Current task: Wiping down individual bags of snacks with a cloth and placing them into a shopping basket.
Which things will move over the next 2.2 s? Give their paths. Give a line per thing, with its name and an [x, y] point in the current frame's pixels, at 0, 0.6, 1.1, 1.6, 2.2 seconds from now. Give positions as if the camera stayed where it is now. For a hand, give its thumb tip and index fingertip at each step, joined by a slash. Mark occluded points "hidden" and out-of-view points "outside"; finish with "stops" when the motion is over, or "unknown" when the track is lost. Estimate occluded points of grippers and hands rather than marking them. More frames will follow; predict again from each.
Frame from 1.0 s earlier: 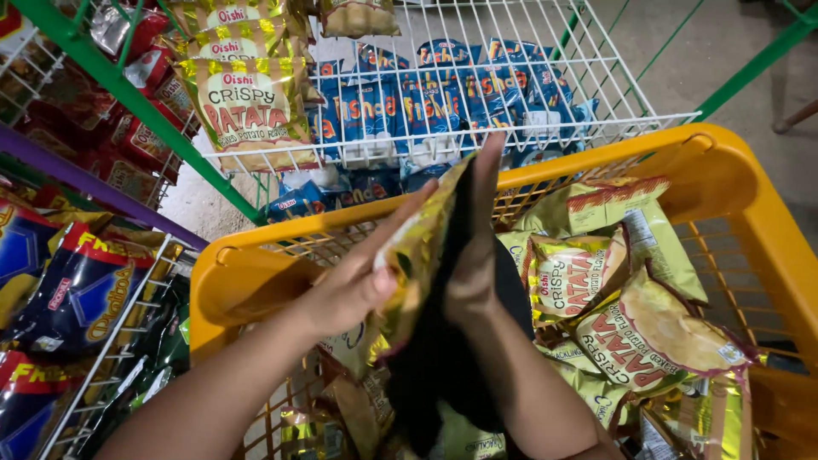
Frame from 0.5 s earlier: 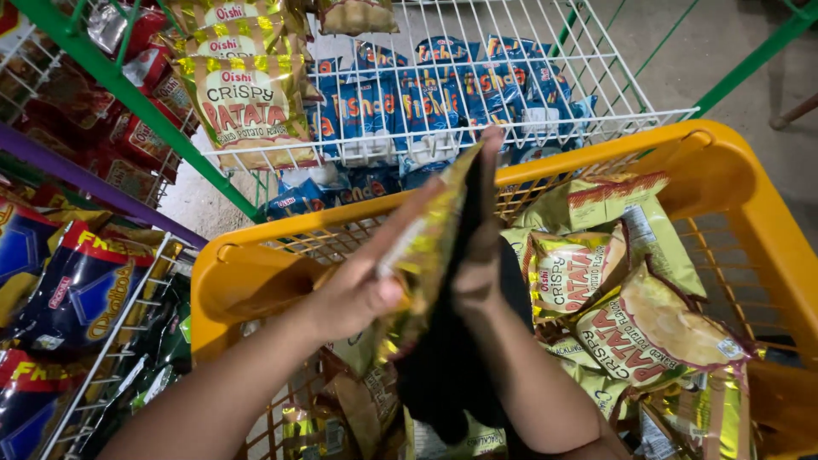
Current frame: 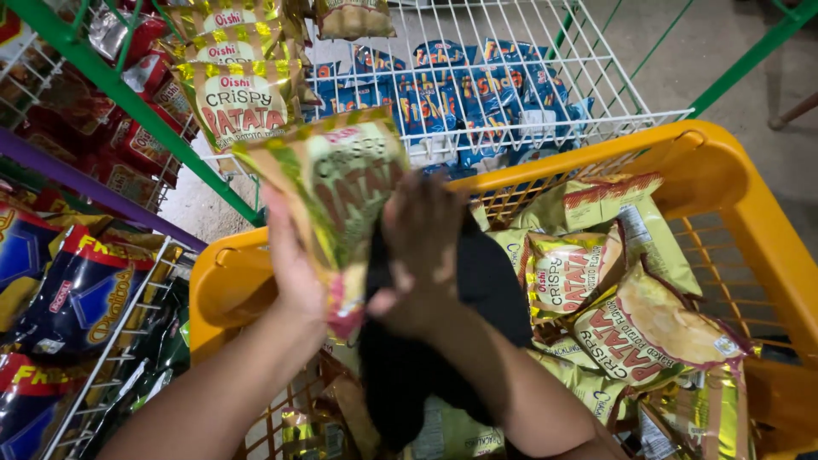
gold Oishi Crispy Patata snack bag: [335, 204] [307, 195] [322, 196] [362, 202] [372, 189]
black cloth: [441, 326] [420, 321] [429, 321] [442, 315] [440, 319]
left hand: [265, 198]/[303, 144] [223, 198]/[269, 156] [250, 212]/[284, 163] [293, 200]/[352, 159] [389, 206]/[303, 125]
right hand: [367, 309]/[377, 204] [312, 381]/[315, 276] [333, 358]/[345, 241] [446, 192]/[426, 167] [469, 181]/[431, 177]

